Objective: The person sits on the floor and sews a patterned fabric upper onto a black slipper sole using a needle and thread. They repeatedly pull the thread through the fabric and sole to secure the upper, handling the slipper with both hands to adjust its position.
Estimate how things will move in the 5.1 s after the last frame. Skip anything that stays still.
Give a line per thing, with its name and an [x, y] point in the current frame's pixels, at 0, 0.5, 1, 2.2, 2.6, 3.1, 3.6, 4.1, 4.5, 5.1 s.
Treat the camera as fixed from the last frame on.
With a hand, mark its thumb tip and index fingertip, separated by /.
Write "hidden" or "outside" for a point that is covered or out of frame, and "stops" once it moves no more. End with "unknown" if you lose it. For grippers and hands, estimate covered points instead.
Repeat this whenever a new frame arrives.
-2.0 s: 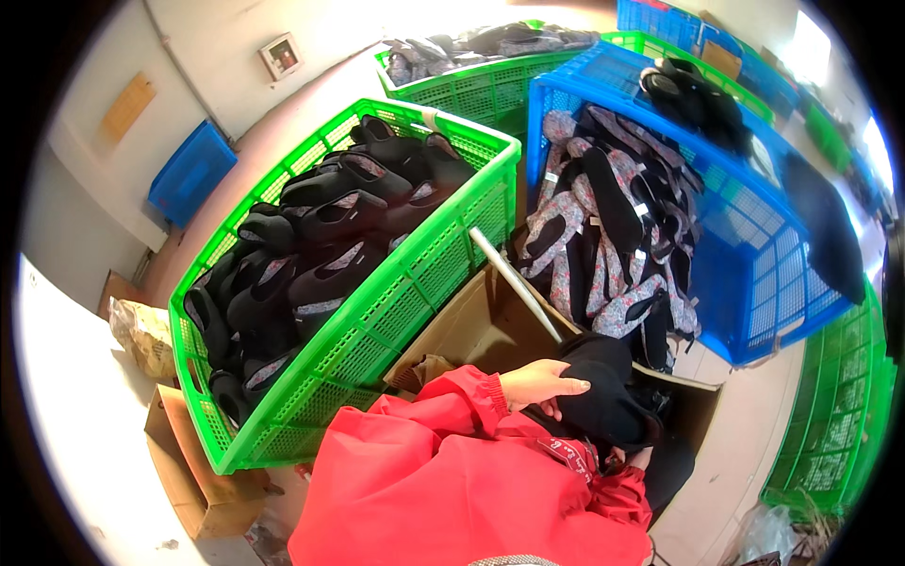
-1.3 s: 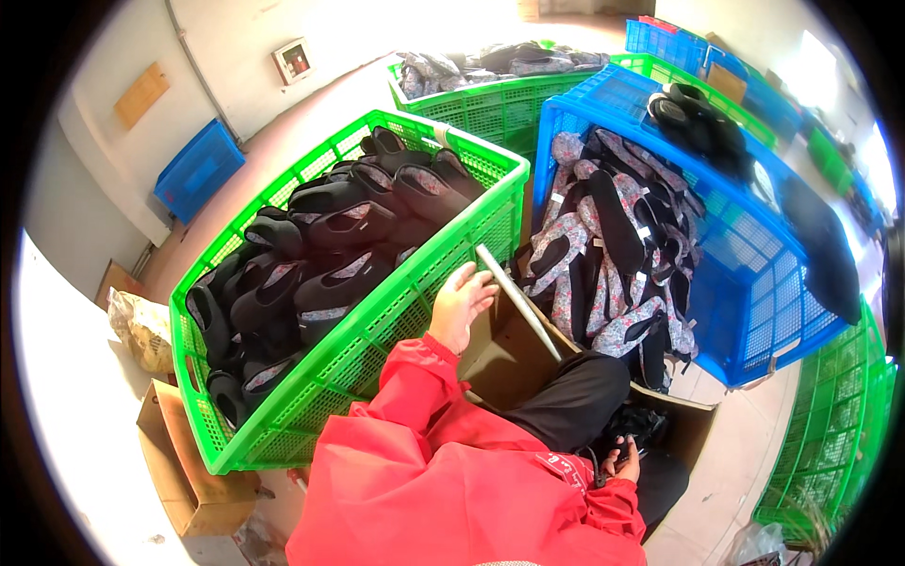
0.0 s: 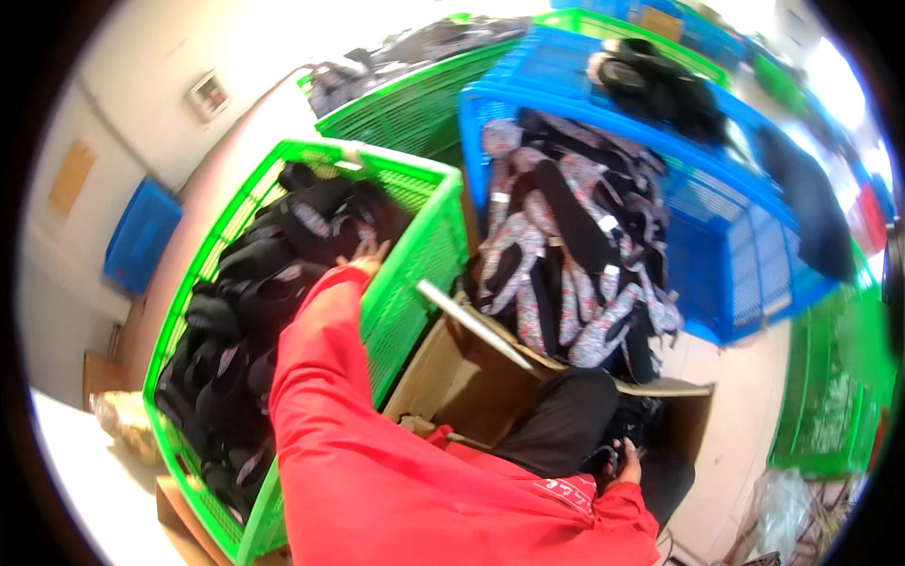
floral-lined black slipper: [605, 325] [605, 325] [605, 325] [549, 465] [549, 469] [544, 468] [549, 493] [545, 490] [537, 482] [542, 481]
small metal scissors: [615, 461] [624, 448] [615, 448] [618, 462] [607, 473] [599, 468] [613, 469] [619, 470] [626, 471] [625, 489]
left hand: [393, 267]/[387, 243] [369, 222]/[361, 205] [554, 321]/[548, 306] [468, 471]/[481, 458] [472, 479]/[484, 462] [474, 480]/[487, 460] [592, 486]/[609, 472] [590, 471]/[594, 460] [588, 471]/[578, 464] [593, 459]/[585, 459]
right hand: [629, 441]/[626, 437] [620, 443]/[619, 434] [606, 445]/[605, 436] [613, 466]/[619, 449] [591, 475]/[603, 455] [581, 469]/[594, 458] [603, 462]/[596, 456] [603, 465]/[603, 470] [610, 464]/[608, 468] [648, 487]/[627, 476]

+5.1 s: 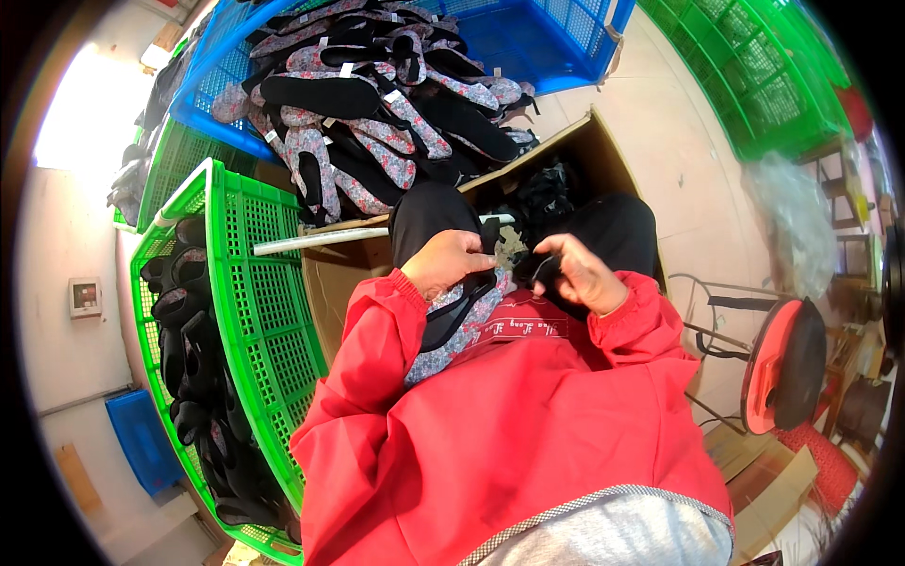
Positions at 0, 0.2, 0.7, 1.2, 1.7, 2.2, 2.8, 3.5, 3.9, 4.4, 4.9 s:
floral-lined black slipper: [458, 320] [457, 322] [459, 321] [460, 319] [461, 317] [464, 317] [469, 311] [467, 317] [475, 307] [472, 301] [475, 299]
small metal scissors: [546, 269] [518, 287] [509, 274] [511, 265] [510, 263] [510, 263] [511, 261] [512, 265] [515, 261] [488, 272] [492, 273]
left hand: [495, 262]/[489, 268] [496, 258]/[487, 266] [503, 250]/[488, 260] [505, 248]/[496, 257] [505, 247]/[500, 256] [506, 247]/[500, 257] [507, 231]/[501, 238] [477, 282]/[497, 273] [477, 272]/[488, 265] [466, 261]/[470, 251] [469, 260]/[473, 251]
right hand: [567, 248]/[540, 253] [522, 278]/[518, 281] [513, 273]/[515, 280] [508, 267]/[508, 272] [506, 264]/[507, 270] [508, 267]/[511, 272] [513, 264]/[511, 270] [525, 260]/[514, 268] [525, 262]/[512, 263] [488, 284]/[494, 267] [489, 281]/[496, 268]

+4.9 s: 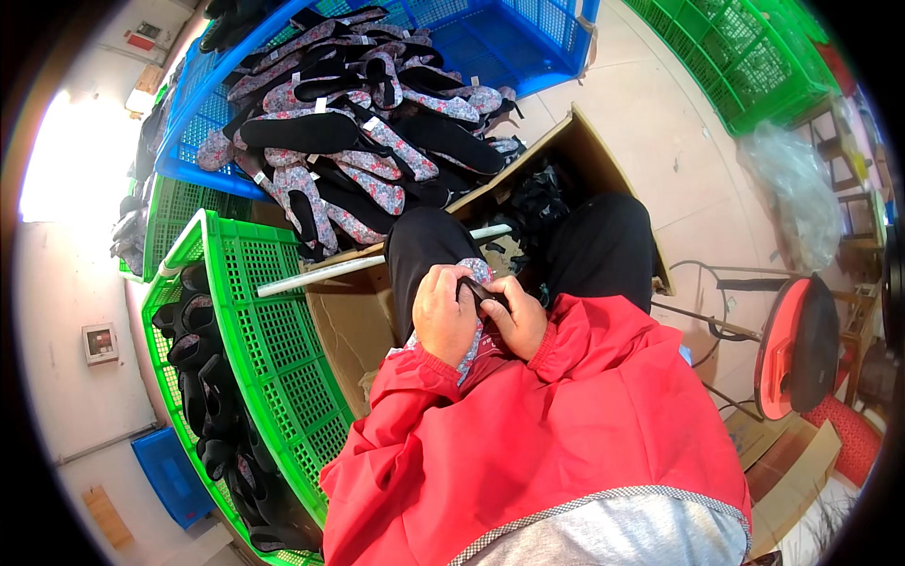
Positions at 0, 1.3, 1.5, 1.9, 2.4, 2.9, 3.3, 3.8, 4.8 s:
floral-lined black slipper: [472, 323] [476, 315] [476, 312] [460, 307] [477, 276] [485, 275] [477, 320] [489, 366] [460, 308]
small metal scissors: [486, 294] [508, 282] [506, 279] [485, 274] [493, 199] [517, 208] [504, 263] [493, 302] [519, 271]
left hand: [463, 285]/[465, 276] [474, 290]/[468, 285] [474, 291]/[464, 290] [449, 278]/[441, 272] [459, 242]/[463, 230] [458, 251]/[453, 196] [456, 303]/[454, 267] [460, 341]/[480, 346] [448, 296]/[449, 270]
right hand: [485, 303]/[491, 289] [502, 278]/[506, 270] [496, 284]/[501, 269] [466, 291]/[480, 253] [481, 224]/[487, 173] [489, 232]/[499, 177] [501, 281]/[474, 239] [505, 333]/[455, 290] [499, 285]/[494, 272]

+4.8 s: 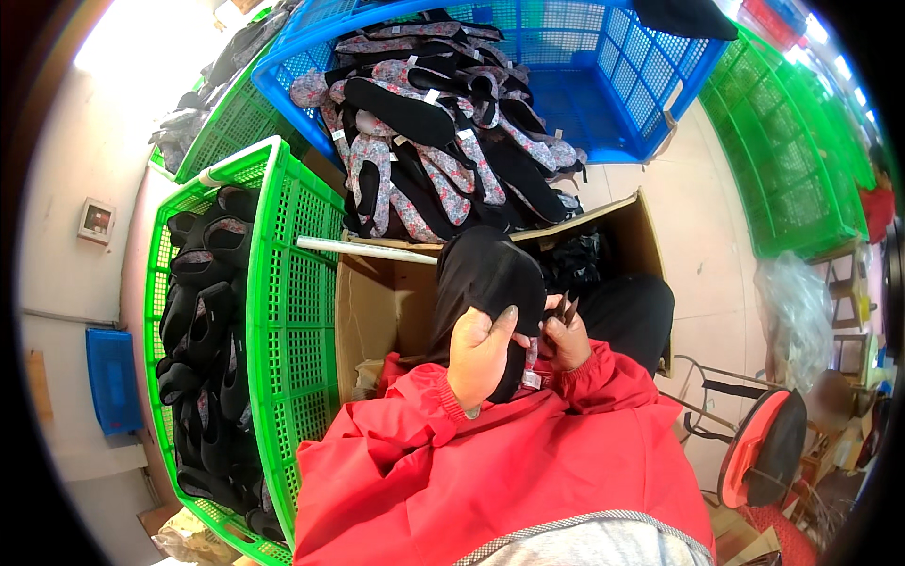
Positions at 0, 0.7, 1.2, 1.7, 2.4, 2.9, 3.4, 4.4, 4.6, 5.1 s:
floral-lined black slipper: [509, 325] [498, 329] [499, 330] [495, 323] [491, 322] stops
small metal scissors: [564, 311] [545, 315] [536, 325] stops
left hand: [514, 309]/[520, 288] [500, 286]/[489, 284] [500, 296]/[494, 267] [481, 269]/[475, 264] [504, 218]/[499, 217] [459, 215]/[460, 210] [468, 293]/[471, 278] [449, 314]/[443, 309] [456, 316]/[447, 311] [467, 313]/[456, 308]
right hand: [546, 318]/[540, 306] [518, 326]/[532, 325] [525, 331]/[537, 332] [520, 328]/[521, 321] [518, 328]/[519, 322] [519, 327]/[523, 324] [517, 327]/[523, 325] [511, 330]/[510, 320] [508, 329]/[512, 325] [509, 328]/[520, 327]

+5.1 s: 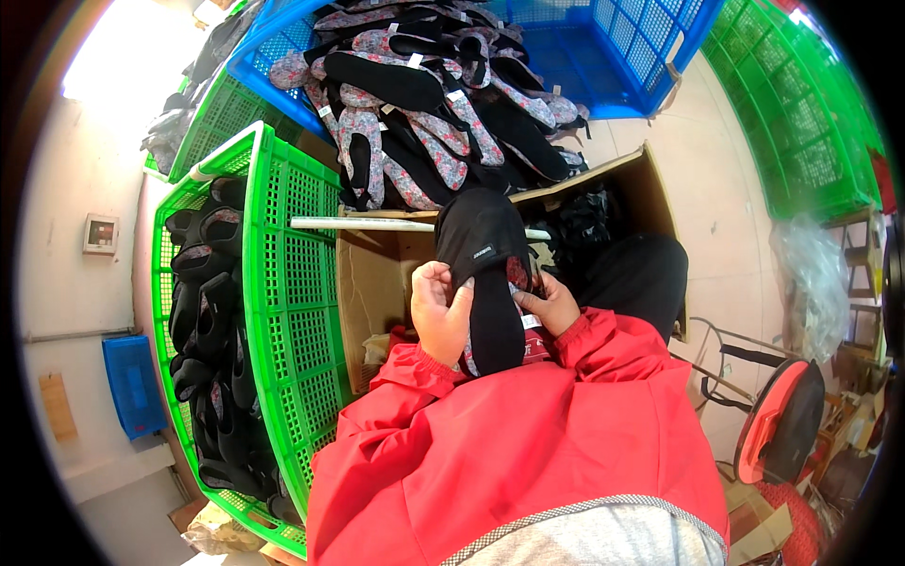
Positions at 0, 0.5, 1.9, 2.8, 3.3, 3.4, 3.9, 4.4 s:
floral-lined black slipper: [491, 293] [442, 266] [473, 287] [496, 296] [486, 321] [489, 323] [501, 326] [502, 324]
small metal scissors: [537, 287] [555, 281] [555, 289] [551, 296] [546, 313] [547, 313] [543, 302] [532, 305]
left hand: [467, 281]/[454, 277] [398, 253]/[402, 263] [483, 306]/[480, 302] [483, 274]/[482, 268] [488, 288]/[484, 293] [492, 295]/[488, 299] [503, 299]/[499, 298] [506, 294]/[502, 290]
right hand: [515, 294]/[527, 293] [535, 285]/[533, 275] [530, 302]/[529, 277] [523, 315]/[524, 291] [532, 339]/[522, 313] [537, 337]/[525, 308] [543, 314]/[528, 288] [533, 323]/[517, 302]

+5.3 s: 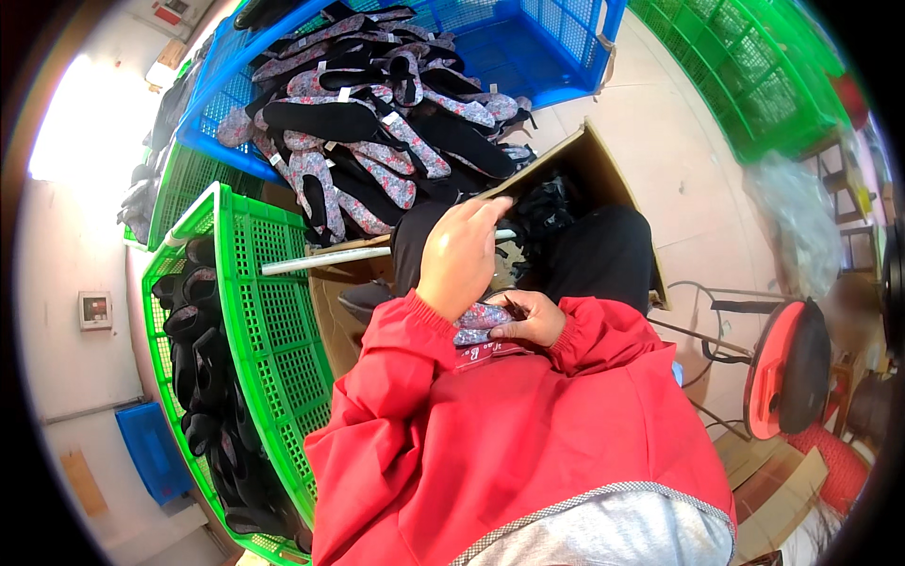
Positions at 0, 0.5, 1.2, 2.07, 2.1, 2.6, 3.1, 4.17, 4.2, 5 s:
floral-lined black slipper: [468, 321] [458, 300] [459, 293] [446, 272] [446, 272] [446, 291] [457, 295] [474, 304] stops
small metal scissors: [513, 308] [519, 292] [537, 271] [537, 272] [537, 270] [537, 270] [534, 271] [534, 277] [534, 277] [523, 275]
left hand: [496, 224]/[499, 215] [444, 248]/[447, 239] [444, 302]/[432, 275] [430, 305]/[424, 268] [428, 302]/[423, 265] [427, 301]/[424, 280] [445, 296]/[450, 280] [460, 304]/[465, 290] stops
right hand: [495, 335]/[482, 312] [499, 306]/[491, 294] [526, 268]/[512, 276] [525, 271]/[513, 275] [525, 271]/[513, 275] [524, 271]/[512, 275] [527, 268]/[508, 270] [536, 260]/[536, 264] [536, 261]/[535, 263] [514, 281]/[514, 267]

